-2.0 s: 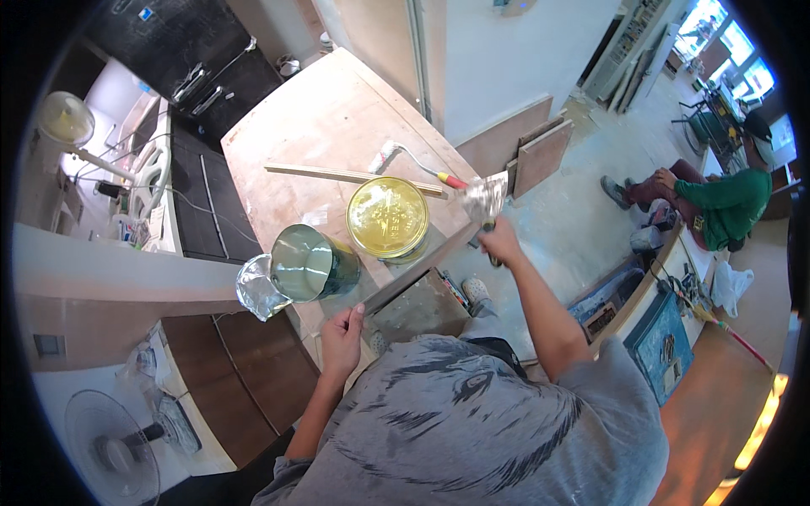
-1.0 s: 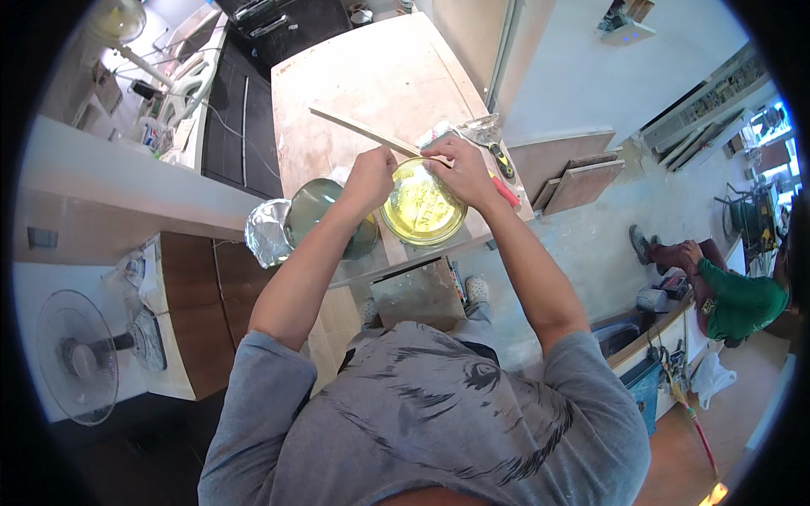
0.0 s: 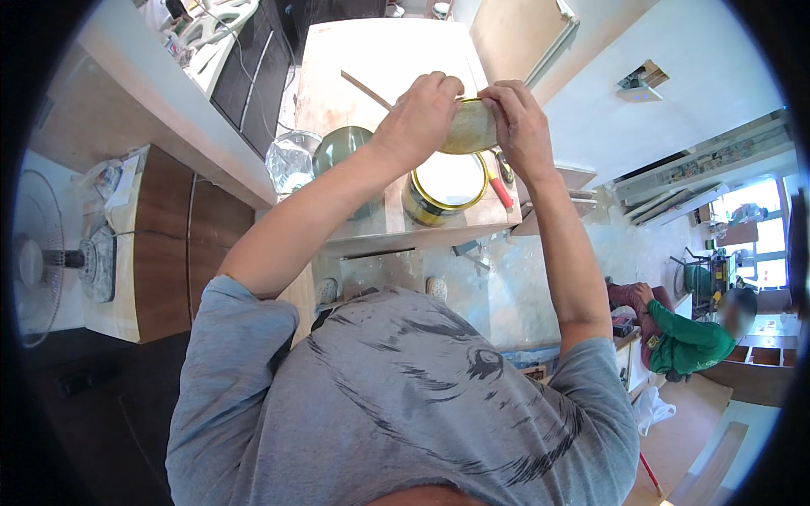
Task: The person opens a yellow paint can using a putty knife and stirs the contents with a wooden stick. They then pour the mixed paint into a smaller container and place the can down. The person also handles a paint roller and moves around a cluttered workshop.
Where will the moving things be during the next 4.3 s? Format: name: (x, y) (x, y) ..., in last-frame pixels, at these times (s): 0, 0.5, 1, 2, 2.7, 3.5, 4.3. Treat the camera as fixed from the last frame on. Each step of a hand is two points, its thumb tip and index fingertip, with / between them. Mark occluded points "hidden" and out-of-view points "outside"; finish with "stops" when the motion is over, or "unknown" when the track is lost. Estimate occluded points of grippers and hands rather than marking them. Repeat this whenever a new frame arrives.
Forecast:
round gold paint can lid with white underside: (466, 126) (485, 106) (359, 58) (322, 131) stops
open metal can with peeled-back shiny top: (342, 158) (342, 158) (342, 158) (342, 158) (345, 203) (376, 304) (368, 283)
left hand: (454, 101)/(449, 93) (376, 105)/(431, 118) (291, 89)/(314, 80) (257, 155)/(280, 163) (280, 192)/(291, 183) (341, 290)/(346, 291) (346, 273)/(344, 281)
right hand: (490, 101)/(486, 94) (550, 112)/(553, 110) (507, 130)/(512, 127) (406, 311)/(406, 305) (413, 380)/(413, 373) (392, 442)/(394, 439) (411, 396)/(414, 390)

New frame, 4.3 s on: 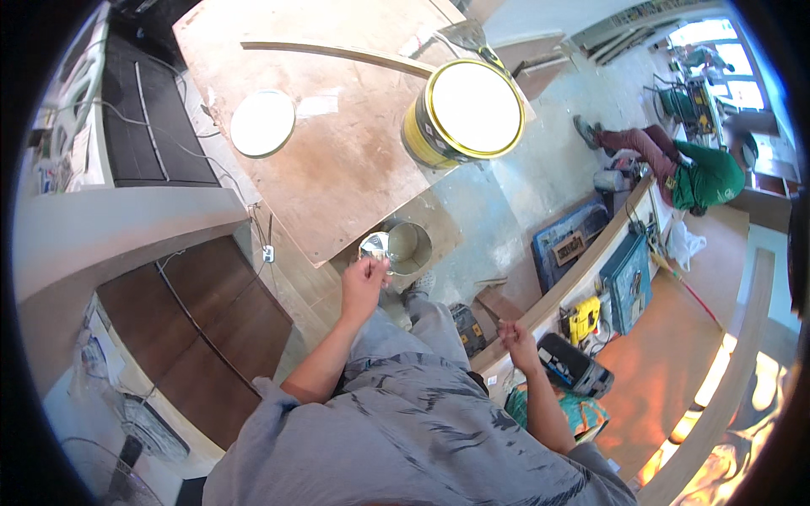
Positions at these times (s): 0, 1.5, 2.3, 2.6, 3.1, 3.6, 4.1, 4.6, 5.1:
yellow paint can: (463, 115) (487, 149) (474, 304) (457, 310) (441, 292) (435, 284) (434, 282) (442, 279) (432, 278)
left hand: (384, 261)/(387, 269) (492, 198)/(431, 135) (467, 329)/(439, 282) (454, 334)/(423, 294) (452, 322)/(411, 283) stops
right hand: (503, 336)/(501, 327) (504, 115)/(484, 106) (505, 269)/(482, 258) (485, 279)/(466, 275) (472, 262)/(455, 261) (465, 259)/(454, 254) (465, 256)/(454, 252) (463, 260)/(458, 250) (458, 259)/(454, 247)

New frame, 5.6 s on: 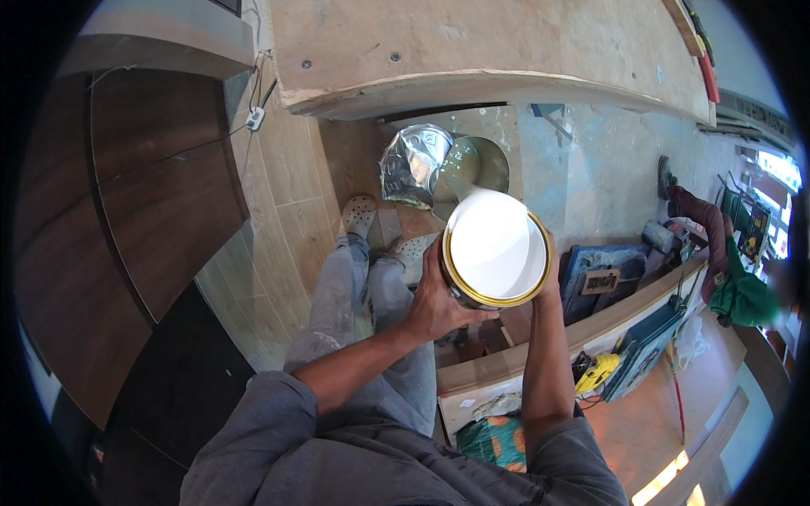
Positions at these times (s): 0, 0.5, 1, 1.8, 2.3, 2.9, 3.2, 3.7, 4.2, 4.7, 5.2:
yellow paint can: (495, 253) (507, 266) (509, 270) (506, 264) (506, 263) (509, 264) (511, 273) (506, 275) (503, 280) (509, 283) (513, 291)
left hand: (494, 317)/(447, 234) (499, 325)/(449, 242) (503, 330)/(444, 249) (505, 325)/(440, 248) (508, 322)/(437, 250) (502, 324)/(442, 245) (495, 327)/(448, 237) (490, 329)/(447, 235) (491, 334)/(446, 243) unknown
right hand: (531, 235)/(525, 218) (551, 236)/(532, 231) (541, 247)/(532, 232) (544, 231)/(526, 226) (537, 242)/(530, 225) (548, 236)/(532, 229) (558, 237)/(542, 246) (566, 238)/(544, 248) (565, 239)/(543, 253) (567, 239)/(547, 254) (574, 253)/(553, 260)

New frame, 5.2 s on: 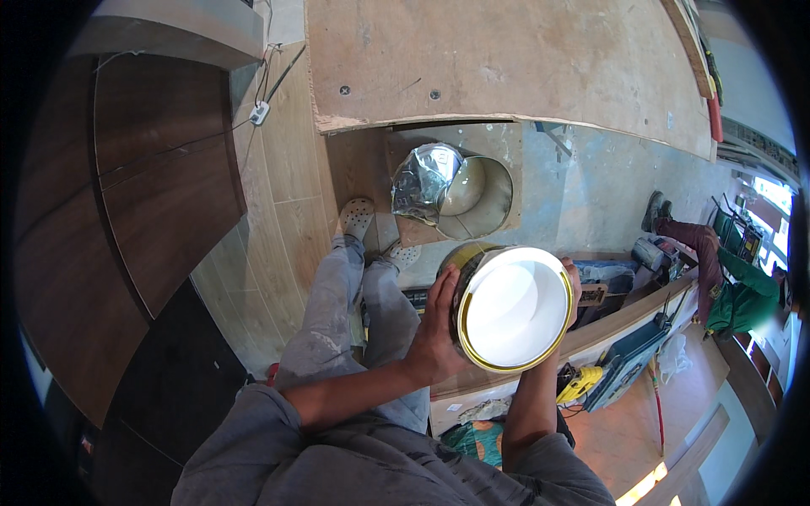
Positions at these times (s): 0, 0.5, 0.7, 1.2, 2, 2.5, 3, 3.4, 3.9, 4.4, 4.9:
yellow paint can: (508, 306) (508, 317) (514, 324) (659, 283) (665, 68) (662, 1) outside outside stops
left hand: (488, 350)/(455, 272) (492, 360)/(470, 297) (497, 368)/(486, 316) (621, 428)/(764, 310) unknown
right hand: (569, 276)/(549, 280) (576, 307)/(573, 288) (595, 321)/(573, 315) (729, 289)/(716, 255) (739, 109)/(743, 92) (683, 149)/(686, 134) (437, 189)/(537, 87) (415, 361)/(415, 354) (483, 381)/(462, 383) (560, 352)/(562, 347) (598, 333)/(590, 337)

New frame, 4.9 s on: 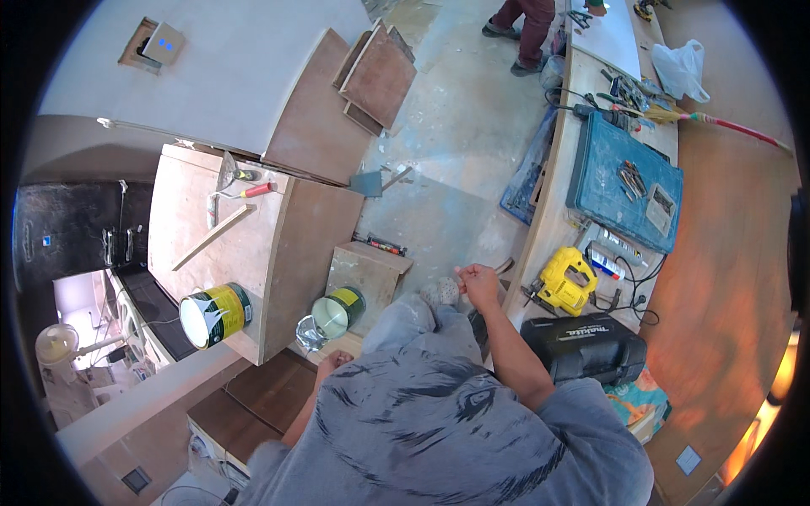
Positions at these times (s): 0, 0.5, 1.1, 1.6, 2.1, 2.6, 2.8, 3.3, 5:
left hand: (345, 356)/(347, 360) (399, 168)/(403, 170) (434, 124)/(437, 127) (386, 113)/(390, 115) (338, 153)/(341, 166) (323, 27)/(325, 28) outside outside outside
right hand: (458, 269)/(459, 278) (467, 185)/(465, 182) (436, 96)/(434, 96) (458, 109)/(465, 113) (442, 62)/(454, 69) outside/(421, 1) outside outside outside

